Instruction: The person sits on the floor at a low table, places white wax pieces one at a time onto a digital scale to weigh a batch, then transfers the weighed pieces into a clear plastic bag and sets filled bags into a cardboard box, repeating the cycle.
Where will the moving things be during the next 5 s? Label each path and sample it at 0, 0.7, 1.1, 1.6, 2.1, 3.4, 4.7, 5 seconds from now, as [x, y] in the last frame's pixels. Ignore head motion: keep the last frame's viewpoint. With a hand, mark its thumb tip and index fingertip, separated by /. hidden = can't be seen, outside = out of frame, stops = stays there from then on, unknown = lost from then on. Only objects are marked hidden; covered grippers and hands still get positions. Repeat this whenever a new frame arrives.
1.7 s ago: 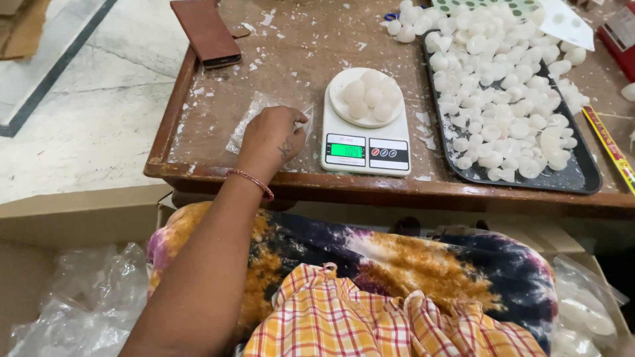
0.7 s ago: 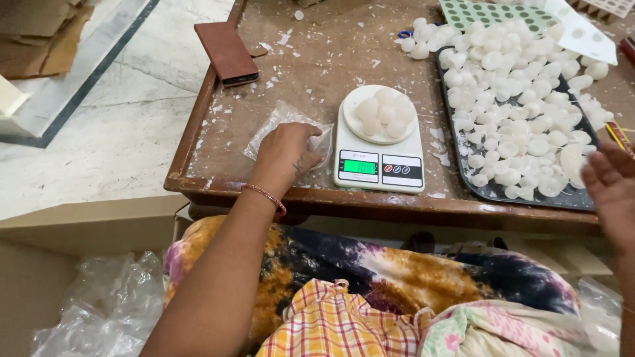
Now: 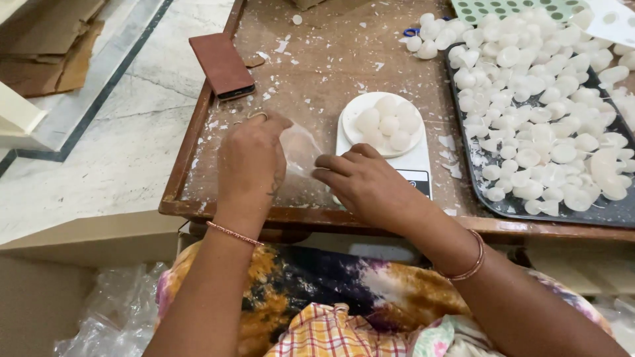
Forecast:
clear zip-top plastic bag: [293, 154] [301, 146] [306, 146] [309, 142] [310, 143] [312, 148] stops
white wax piece: [373, 138] [373, 138] [331, 143] hidden hidden hidden hidden hidden
white wax piece: [409, 123] [409, 123] [409, 123] hidden hidden hidden [406, 112] [372, 114]
left hand: [275, 133]/[291, 123] [303, 160]/[306, 129] [306, 164]/[316, 132] [302, 158]/[315, 130] [306, 164]/[316, 123] [306, 166]/[313, 121] [306, 167]/[319, 122] [305, 163]/[314, 117]
right hand: [334, 189]/[316, 174] [388, 142]/[406, 124] [339, 156]/[340, 143] [371, 144]/[376, 127] [354, 145]/[362, 134] [389, 116]/[388, 109] [403, 119]/[404, 98] [362, 128]/[377, 114]

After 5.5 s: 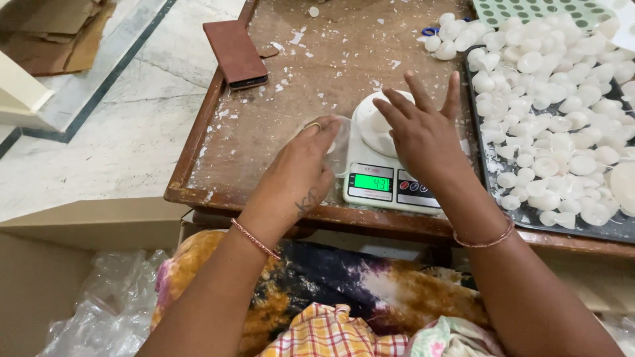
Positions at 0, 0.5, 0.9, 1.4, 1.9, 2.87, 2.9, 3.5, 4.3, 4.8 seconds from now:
clear zip-top plastic bag: [332, 147] [329, 148] [329, 152] [329, 153] [327, 145] [315, 167] [315, 166] [332, 162] [344, 176] [340, 177]
white wax piece: [381, 121] [344, 145] hidden hidden hidden hidden hidden hidden hidden hidden
white wax piece: hidden hidden [403, 108] [357, 134] hidden hidden hidden hidden hidden hidden
left hand: [321, 166]/[336, 122] [318, 163]/[326, 115] [315, 172]/[340, 128] [319, 168]/[331, 118] [306, 148]/[336, 121] [306, 149]/[306, 119] [306, 148]/[305, 118] [337, 150]/[333, 119] [352, 155]/[348, 153] [345, 157]/[342, 156]
right hand: [395, 127]/[381, 102] [351, 149]/[364, 133] [400, 123]/[391, 107] [362, 148]/[353, 143] [361, 165]/[347, 153] [359, 163]/[361, 146] [361, 162]/[361, 146] [371, 147]/[389, 133] [365, 157]/[369, 151] [367, 158]/[370, 154]

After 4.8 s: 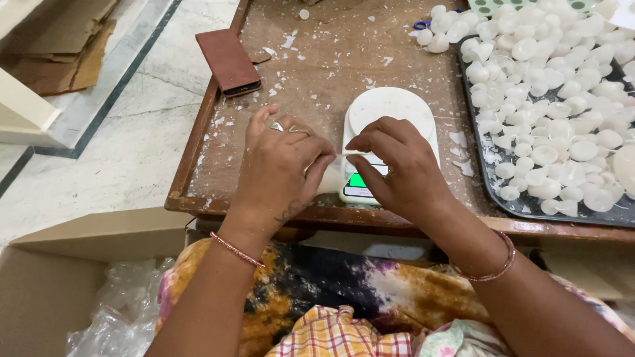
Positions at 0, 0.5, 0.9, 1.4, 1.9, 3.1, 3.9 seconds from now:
left hand: [331, 157]/[329, 156] [328, 162]/[322, 162] [323, 165]/[320, 164] [323, 169]/[318, 168] [314, 165]/[308, 162] [321, 169]/[316, 166] [319, 168]/[312, 167]
right hand: [353, 156]/[356, 152] [350, 162]/[354, 155] [350, 165]/[353, 158] [349, 166]/[354, 160] [344, 170]/[348, 160] [343, 169]/[349, 165] [342, 173]/[346, 165]

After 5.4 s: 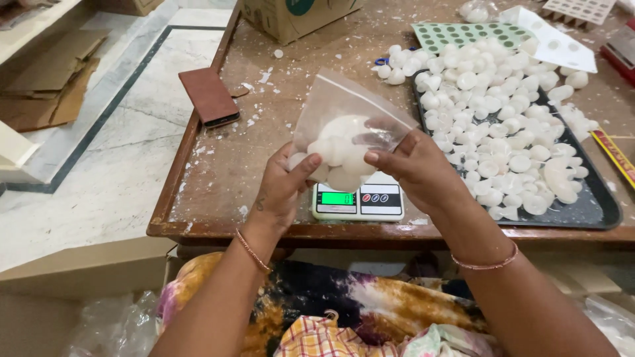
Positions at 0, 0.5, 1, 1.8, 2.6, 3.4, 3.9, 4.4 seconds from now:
clear zip-top plastic bag: [347, 134] [474, 216] outside [616, 333] hidden hidden hidden hidden
left hand: [319, 157]/[324, 142] [439, 234]/[446, 214] outside outside [81, 288]/[80, 275] outside [118, 336]/[117, 328] [94, 312]/[81, 307]
right hand: [366, 162]/[366, 129] [484, 245]/[475, 212] outside [564, 340]/[563, 297] [419, 285]/[415, 273] [390, 290]/[390, 283] [385, 277]/[388, 274] [385, 285]/[383, 278]

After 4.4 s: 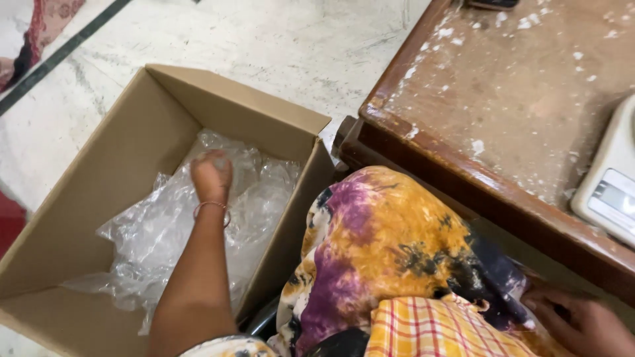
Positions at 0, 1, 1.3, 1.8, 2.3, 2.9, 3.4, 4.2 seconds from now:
clear crinkled plastic bag: [218, 174] outside outside outside outside outside outside outside
right hand: [534, 307]/[530, 296] outside outside outside outside outside outside outside

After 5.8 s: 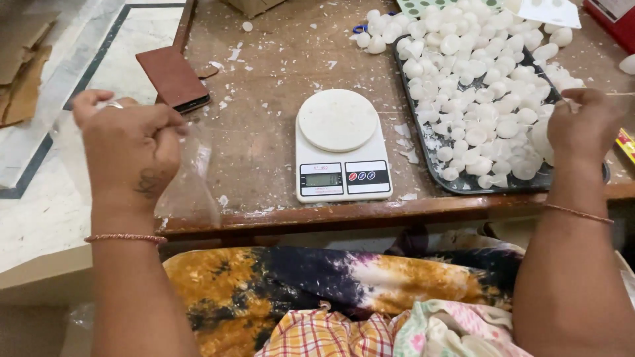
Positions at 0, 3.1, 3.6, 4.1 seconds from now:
clear crinkled plastic bag: [164, 169] [230, 151] stops
left hand: [159, 121]/[184, 133] [250, 152]/[263, 149] [253, 154]/[267, 151] [258, 155]/[270, 149]

